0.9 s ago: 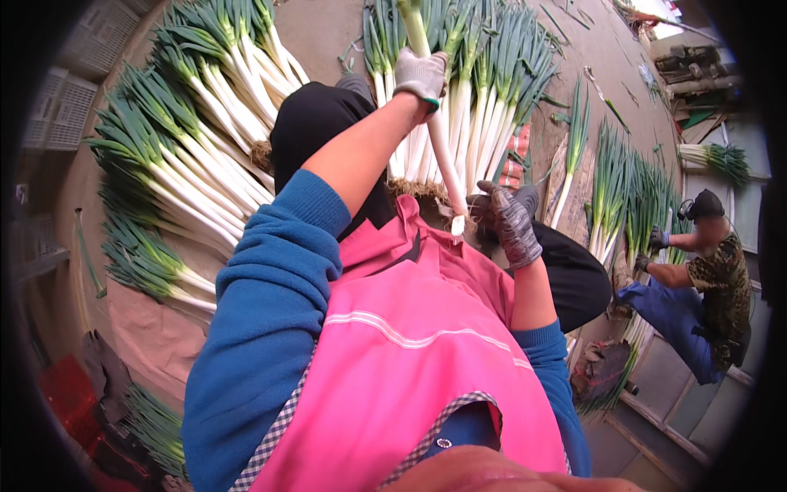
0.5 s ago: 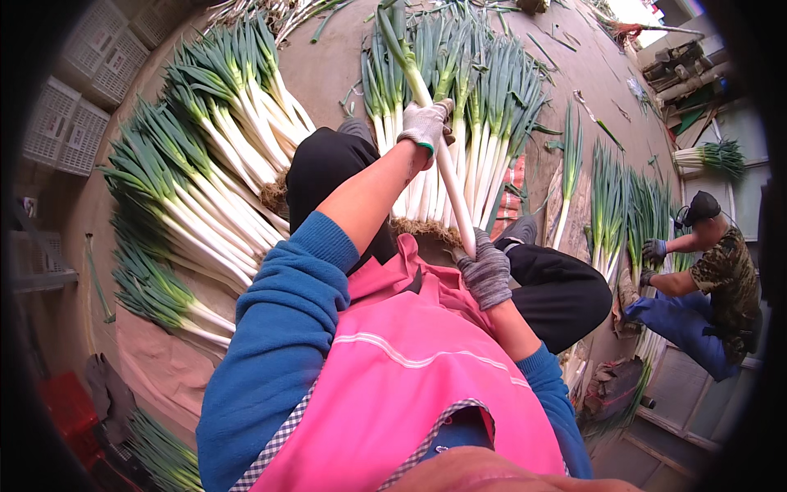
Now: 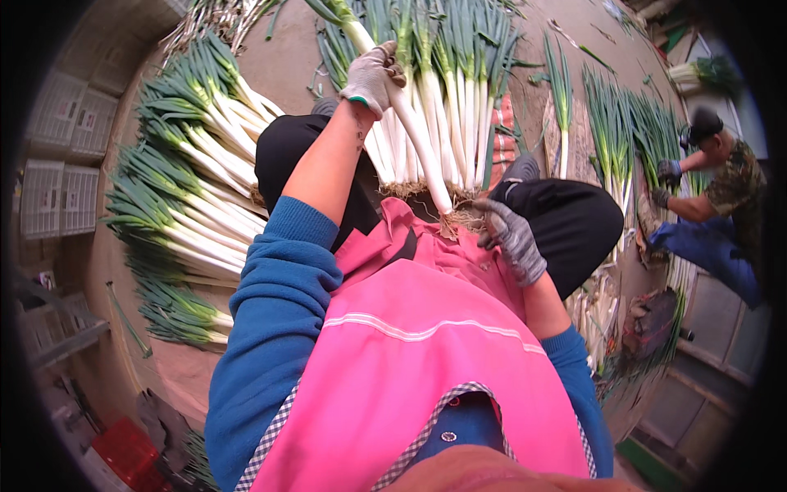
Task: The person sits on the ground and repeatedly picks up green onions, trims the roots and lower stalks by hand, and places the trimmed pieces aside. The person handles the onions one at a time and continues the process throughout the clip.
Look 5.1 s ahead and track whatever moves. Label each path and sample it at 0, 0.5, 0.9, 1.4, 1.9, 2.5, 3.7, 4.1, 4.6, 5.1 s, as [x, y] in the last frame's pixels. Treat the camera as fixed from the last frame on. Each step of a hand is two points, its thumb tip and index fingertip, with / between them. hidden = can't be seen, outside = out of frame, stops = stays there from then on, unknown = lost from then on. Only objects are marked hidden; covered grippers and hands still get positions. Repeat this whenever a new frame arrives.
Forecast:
long green onion with roots: [379, 68] [524, 52] [562, 134] [555, 152] [561, 135] stops
long green onion with roots: hidden hidden hidden hidden hidden [406, 86] [406, 43] [188, 134] [195, 320] [199, 323]
thick green onion: hidden hidden hidden hidden hidden hidden hidden [188, 364] [208, 353] [221, 347]
left hand: [390, 42]/[388, 49] [506, 62]/[512, 75] [497, 76]/[498, 85] [447, 48]/[444, 52] [370, 20]/[376, 29] [361, 32]/[360, 35] [439, 67]/[430, 71] [198, 127]/[211, 130] [214, 313]/[216, 319] [215, 321]/[220, 321]
right hand: [483, 216]/[474, 205] [549, 198]/[541, 188] [555, 189]/[564, 188] [572, 218]/[569, 221] [521, 101]/[515, 99] [407, 150]/[409, 152] [453, 198]/[459, 187] [439, 201]/[437, 186] [441, 174]/[438, 166] [445, 183]/[442, 175]

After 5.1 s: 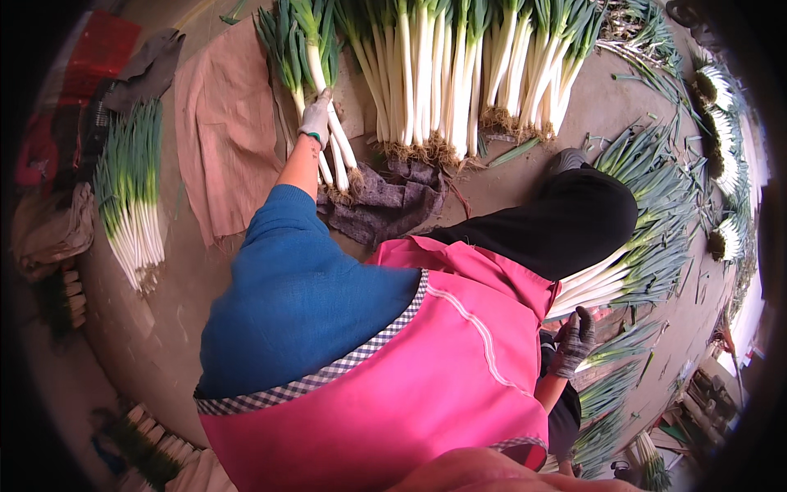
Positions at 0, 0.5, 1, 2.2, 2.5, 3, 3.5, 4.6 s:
long green onion with roots: [317, 74] [327, 98] [327, 98] [327, 98] [327, 98] hidden hidden hidden
thick green onion: [307, 114] [301, 114] [302, 115] [644, 149] [749, 291] [672, 354] [682, 335] [609, 399]
left hand: [333, 96]/[334, 102] [331, 165]/[330, 164] [310, 155]/[324, 168] [529, 116]/[522, 120] [660, 281]/[652, 269] [664, 326]/[649, 339] [667, 319]/[665, 309] [549, 310]/[554, 299]
right hand: [573, 316]/[577, 309] [562, 311]/[565, 306] [555, 311]/[559, 305] [588, 313]/[590, 300] [628, 302]/[629, 277] [601, 369]/[606, 362] [574, 350]/[564, 346] [641, 408]/[643, 398]

